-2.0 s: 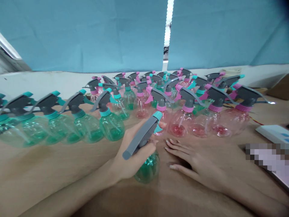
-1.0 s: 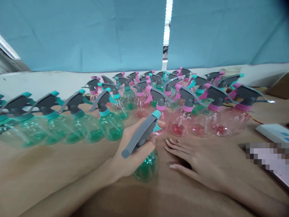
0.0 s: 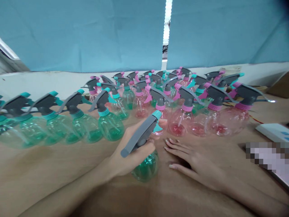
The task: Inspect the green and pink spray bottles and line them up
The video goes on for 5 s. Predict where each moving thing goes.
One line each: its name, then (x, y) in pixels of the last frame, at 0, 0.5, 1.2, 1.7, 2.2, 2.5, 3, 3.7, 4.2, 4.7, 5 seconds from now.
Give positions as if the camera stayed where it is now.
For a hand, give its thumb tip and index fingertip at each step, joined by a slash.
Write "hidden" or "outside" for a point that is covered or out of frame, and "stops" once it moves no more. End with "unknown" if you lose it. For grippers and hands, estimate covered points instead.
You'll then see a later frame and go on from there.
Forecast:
green spray bottle: (143, 152) (143, 152) (143, 152) (143, 152) (143, 152) (143, 153) (143, 154) (143, 143) (135, 124) (134, 117) (133, 117)
left hand: (155, 143)/(166, 124) (155, 146)/(171, 120) (151, 145)/(165, 130) (154, 142)/(164, 121) (154, 143)/(167, 121) (153, 144)/(167, 128) (152, 143)/(156, 141) (154, 130)/(153, 119) (112, 150)/(109, 137) (106, 168)/(107, 154) (114, 155)/(114, 143)
right hand: (173, 167)/(165, 147) (173, 167)/(165, 147) (173, 167)/(165, 147) (172, 167)/(165, 147) (172, 167)/(165, 147) (172, 168)/(165, 147) (172, 168)/(165, 148) (134, 175)/(145, 135) (127, 139)/(137, 117) (126, 129)/(138, 116) (127, 132)/(134, 110)

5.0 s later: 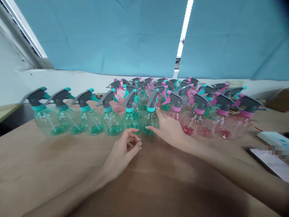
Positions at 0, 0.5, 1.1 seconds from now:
left hand: (140, 142)/(138, 133) (156, 138)/(156, 132) (172, 143)/(171, 140)
right hand: (148, 126)/(154, 108) (180, 119)/(182, 115) (173, 116)/(174, 110)

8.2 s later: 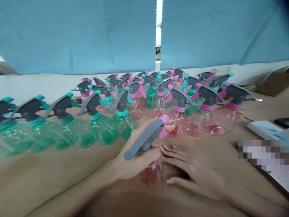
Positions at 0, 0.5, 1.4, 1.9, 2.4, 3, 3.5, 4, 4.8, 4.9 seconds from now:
pink spray bottle: (149, 157) (149, 156) hidden hidden (150, 156) (150, 156) (151, 155) (152, 155) (159, 166) (158, 170)

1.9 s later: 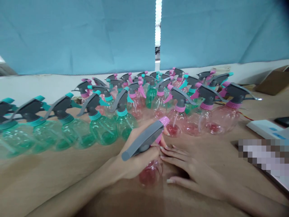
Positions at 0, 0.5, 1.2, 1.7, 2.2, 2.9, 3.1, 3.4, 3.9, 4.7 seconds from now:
pink spray bottle: hidden (149, 155) (149, 155) (150, 155) (151, 155) (159, 166) (157, 170) (153, 169) (154, 132) (151, 117)
right hand: (170, 183)/(161, 156) (170, 183)/(161, 156) (170, 184)/(161, 157) (170, 184)/(160, 156) (170, 184)/(160, 156) (191, 125)/(189, 118) (185, 120)/(187, 106) (176, 116)/(180, 106) (174, 119)/(178, 112) (171, 122)/(181, 115)

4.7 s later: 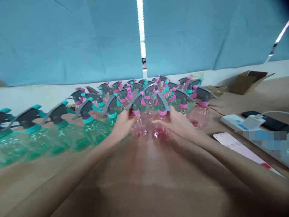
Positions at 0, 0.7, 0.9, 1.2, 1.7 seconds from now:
pink spray bottle: (162, 118) (162, 119) (162, 121) (163, 131) (160, 158)
left hand: (139, 116)/(139, 111) (139, 115)/(132, 105) (134, 121)/(121, 104) (145, 136)/(135, 113) (170, 143)/(172, 131)
right hand: (155, 121)/(164, 115) (153, 123)/(163, 120) (152, 126)/(164, 121) (152, 138)/(164, 128) (146, 188)/(159, 156)

